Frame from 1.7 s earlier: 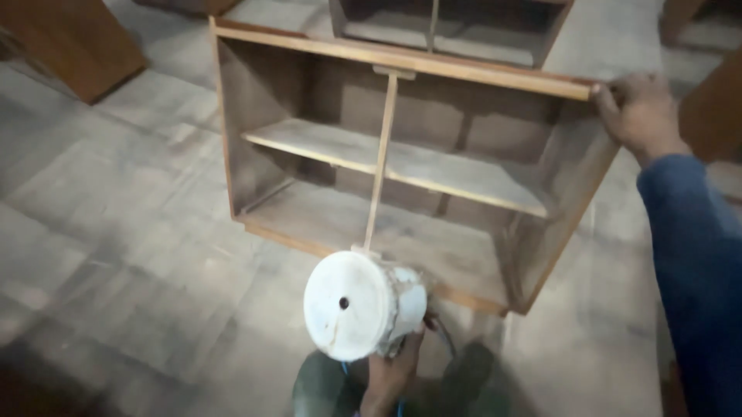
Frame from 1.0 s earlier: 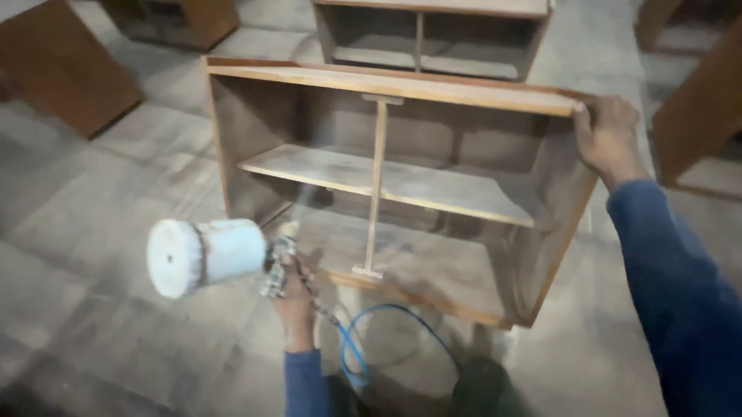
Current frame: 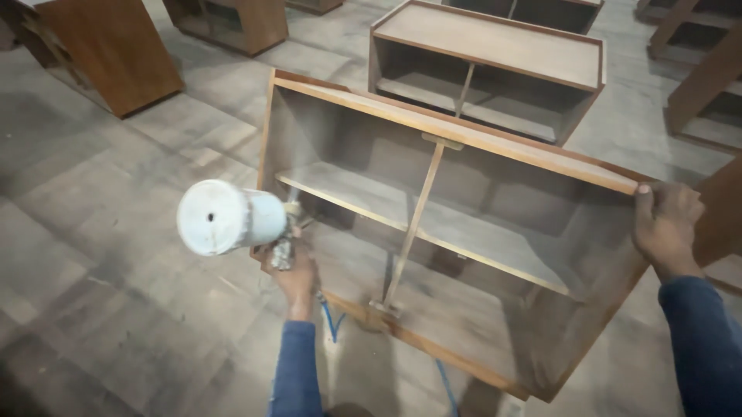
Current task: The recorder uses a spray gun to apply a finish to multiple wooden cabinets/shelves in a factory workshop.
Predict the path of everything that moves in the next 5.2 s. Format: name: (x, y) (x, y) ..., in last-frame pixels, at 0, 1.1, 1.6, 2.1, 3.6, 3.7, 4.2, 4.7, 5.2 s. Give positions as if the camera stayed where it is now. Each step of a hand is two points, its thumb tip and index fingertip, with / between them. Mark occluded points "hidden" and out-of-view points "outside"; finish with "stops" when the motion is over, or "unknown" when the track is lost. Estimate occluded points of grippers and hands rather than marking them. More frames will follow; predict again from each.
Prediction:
spray gun with white cup and blue hose: (249, 222) (284, 189) (322, 188) (349, 187) (340, 148) (324, 143) (338, 154) (349, 156) (298, 136)
left hand: (299, 232)/(274, 233) (322, 217)/(317, 218) (343, 224)/(340, 219) (363, 227)/(357, 218) (338, 194)/(327, 185) (319, 187)/(307, 172) (334, 200)/(327, 202) (345, 206)/(336, 218) (292, 192)/(276, 179)
right hand: (643, 192)/(651, 196) (634, 209)/(634, 212) (575, 200)/(584, 195) (565, 205)/(574, 196) (553, 214)/(566, 199) (553, 215)/(565, 201) stops

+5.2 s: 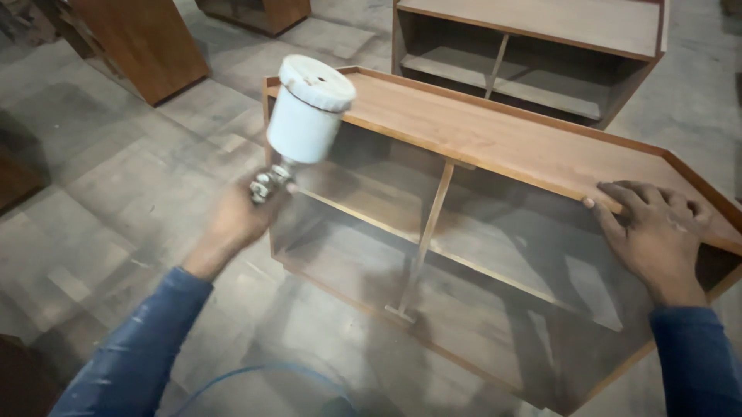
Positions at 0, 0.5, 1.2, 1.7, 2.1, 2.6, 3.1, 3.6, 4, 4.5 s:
spray gun with white cup and blue hose: (300, 127) (216, 170) (295, 309) (319, 315) (352, 174) (348, 214) (356, 214) (369, 177) (375, 154) (349, 175)
left hand: (295, 191)/(280, 175) (242, 235)/(234, 228) (326, 342)/(324, 330) (328, 313)/(302, 293) (353, 215)/(341, 195) (353, 244)/(330, 221) (358, 246)/(335, 224) (368, 227)/(342, 206) (374, 202)/(353, 182) (361, 230)/(335, 202)
right hand: (592, 206)/(611, 195) (593, 200)/(610, 188) (589, 186)/(606, 177) (591, 185)/(608, 174) (591, 187)/(605, 170) (598, 188)/(608, 169) (593, 194)/(604, 172) (595, 193)/(605, 172) (593, 199)/(605, 178) (592, 197)/(605, 182)

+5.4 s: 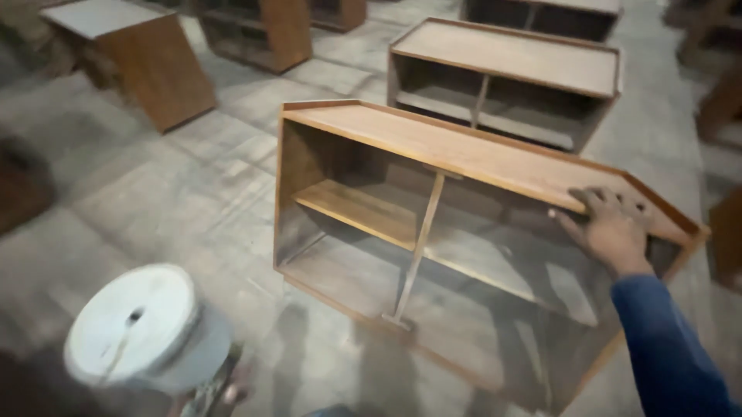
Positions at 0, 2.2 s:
spray gun with white cup and blue hose: (162, 345) (271, 253)
open wooden cabinet with shelf: (446, 237) (438, 203)
left hand: (237, 296)/(223, 280) (323, 315)/(323, 291)
right hand: (555, 214)/(576, 190) (547, 262)/(558, 239)

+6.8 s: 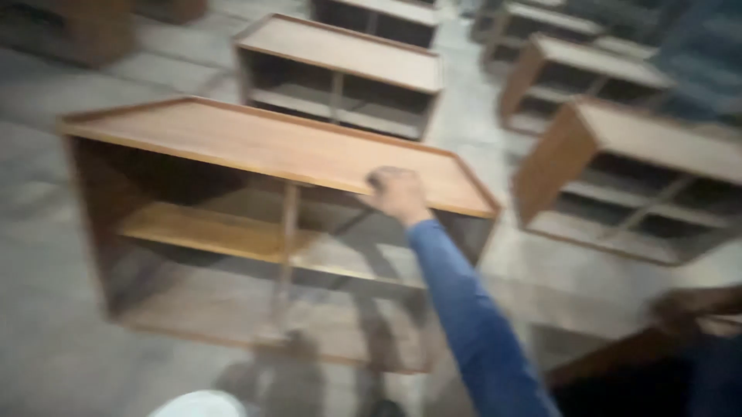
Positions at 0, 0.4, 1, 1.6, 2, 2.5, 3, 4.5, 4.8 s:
spray gun with white cup and blue hose: hidden outside (224, 330) (208, 308) (303, 296) (232, 307) (271, 272) (272, 255) (340, 236)
open wooden cabinet with shelf: (284, 237) (289, 238) (266, 238) (254, 242) (250, 241) (256, 243) (254, 240) (266, 232) (262, 231)
right hand: (370, 196)/(381, 182) (419, 191)/(437, 181) (444, 164)/(450, 163) (455, 154)/(443, 155) (454, 154)/(441, 159) (452, 158)/(442, 157) (454, 159)/(446, 156) (461, 170)/(458, 161) (458, 172)/(456, 162)

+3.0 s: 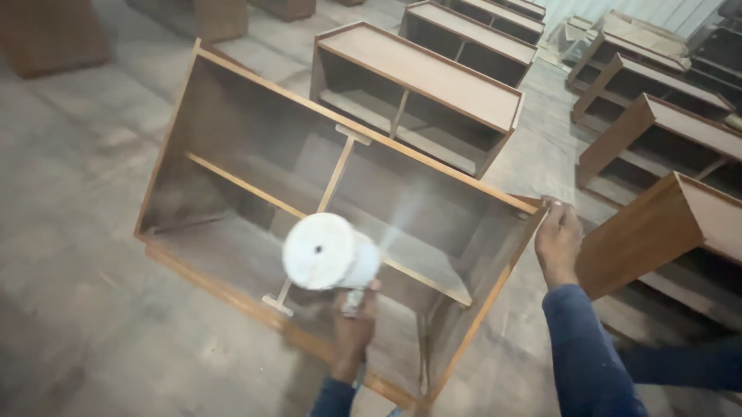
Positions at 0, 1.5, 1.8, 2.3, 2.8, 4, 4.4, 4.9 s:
spray gun with white cup and blue hose: (336, 257) (338, 242) (405, 248) (388, 243) (356, 225) (380, 211) (434, 233) (433, 193)
open wooden cabinet with shelf: (327, 222) (342, 218) (339, 216) (343, 220) (350, 224) (357, 222) (353, 219) (357, 216)
left hand: (375, 287)/(373, 282) (373, 270)/(367, 262) (423, 292)/(419, 294) (403, 284)/(403, 274) (380, 265)/(373, 254) (385, 251)/(376, 239) (431, 278)/(428, 274) (418, 234)/(402, 223)
right hand: (558, 203)/(546, 199) (561, 218)/(560, 207) (557, 218)/(557, 208) (559, 219)/(558, 210) (556, 224)/(557, 215) (553, 229)/(556, 219) stops

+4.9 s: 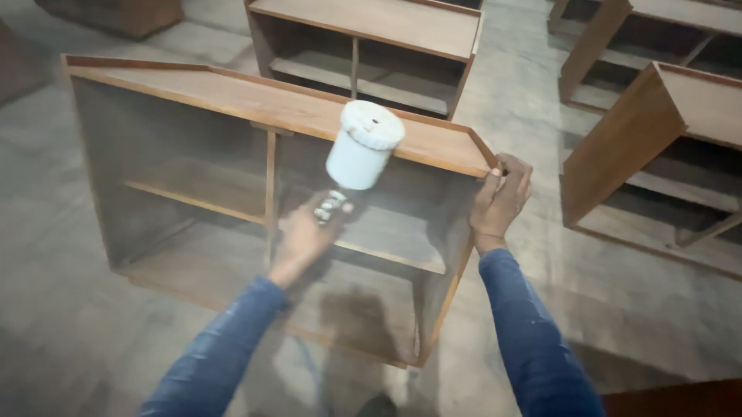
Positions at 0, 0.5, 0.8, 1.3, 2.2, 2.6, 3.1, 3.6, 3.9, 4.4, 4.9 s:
spray gun with white cup and blue hose: (357, 160) (327, 145) (392, 164) (351, 165) (354, 164) (315, 156) (347, 197) (361, 193) (309, 226) (296, 224) (309, 200)
open wooden cabinet with shelf: (278, 211) (283, 213) (278, 211) (283, 207) (283, 212) (291, 208) (288, 203) (273, 203) (274, 190) (271, 191) (265, 195)
left hand: (350, 211)/(336, 201) (318, 198)/(303, 182) (381, 223)/(376, 219) (333, 227)/(321, 209) (345, 230)/(334, 240) (292, 235)/(277, 218) (339, 264)/(348, 262) (356, 239)/(358, 233) (319, 278)/(324, 275) (316, 272)/(317, 289) (329, 242)/(334, 246)
right hand: (494, 170)/(499, 155) (494, 173)/(498, 159) (489, 173)/(493, 160) (494, 173)/(498, 160) (494, 173)/(499, 160) (495, 174)/(502, 160) (500, 172)/(505, 160) (504, 169)/(503, 159) (506, 153)/(501, 147) (504, 151)/(500, 145) (499, 160)/(500, 151)

